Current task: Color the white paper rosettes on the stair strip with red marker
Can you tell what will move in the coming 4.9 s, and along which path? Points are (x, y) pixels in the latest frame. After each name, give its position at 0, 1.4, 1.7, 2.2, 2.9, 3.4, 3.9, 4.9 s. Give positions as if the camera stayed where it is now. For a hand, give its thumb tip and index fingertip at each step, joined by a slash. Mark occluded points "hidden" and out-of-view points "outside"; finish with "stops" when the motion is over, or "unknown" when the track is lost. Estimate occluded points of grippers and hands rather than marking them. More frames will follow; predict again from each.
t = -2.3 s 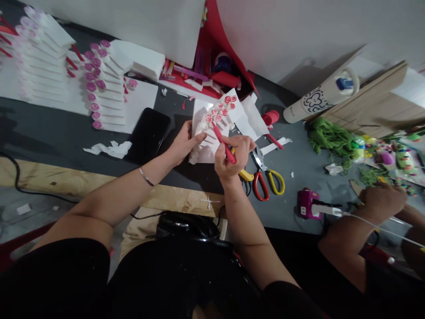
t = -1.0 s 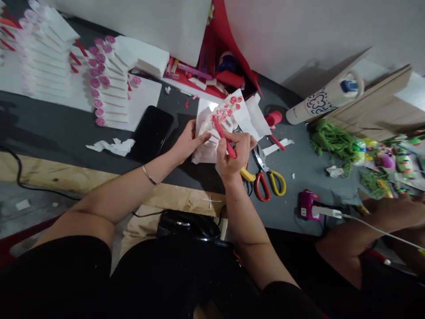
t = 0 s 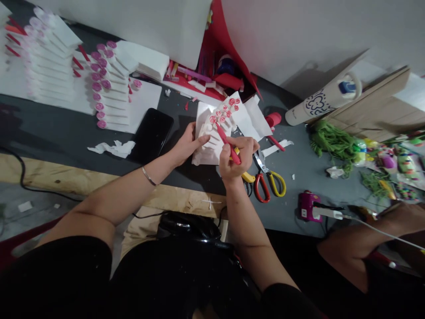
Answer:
right hand: (227, 145)/(224, 142) (222, 143)/(218, 139) (221, 142)/(218, 138) (220, 143)/(217, 139) (221, 143)/(217, 139) (219, 142)/(218, 139) (217, 141)/(213, 139) (217, 140)/(211, 137)

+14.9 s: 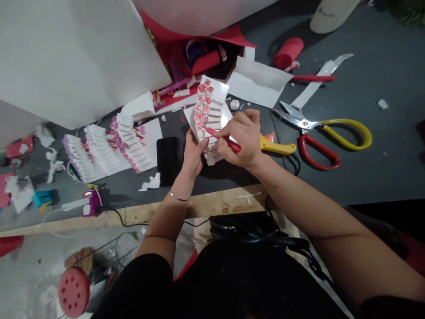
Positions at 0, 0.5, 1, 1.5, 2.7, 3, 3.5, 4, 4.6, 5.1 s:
red marker: (222, 139) (221, 138) (219, 138) (222, 141) (229, 121) (222, 130) (218, 136) (219, 135) (223, 137) (222, 138)
left hand: (208, 137)/(198, 124) (207, 136)/(198, 123) (208, 135)/(198, 124) (207, 136)/(198, 125) (209, 137)/(198, 128) (202, 132)/(197, 129) (213, 139)/(202, 130) (215, 141)/(204, 129) stops
right hand: (215, 139)/(213, 139) (213, 139)/(212, 141) (212, 139)/(212, 139) (216, 140)/(213, 141) (226, 124)/(218, 123) (217, 133)/(211, 129) (213, 138)/(209, 138) (214, 139)/(210, 138) stops

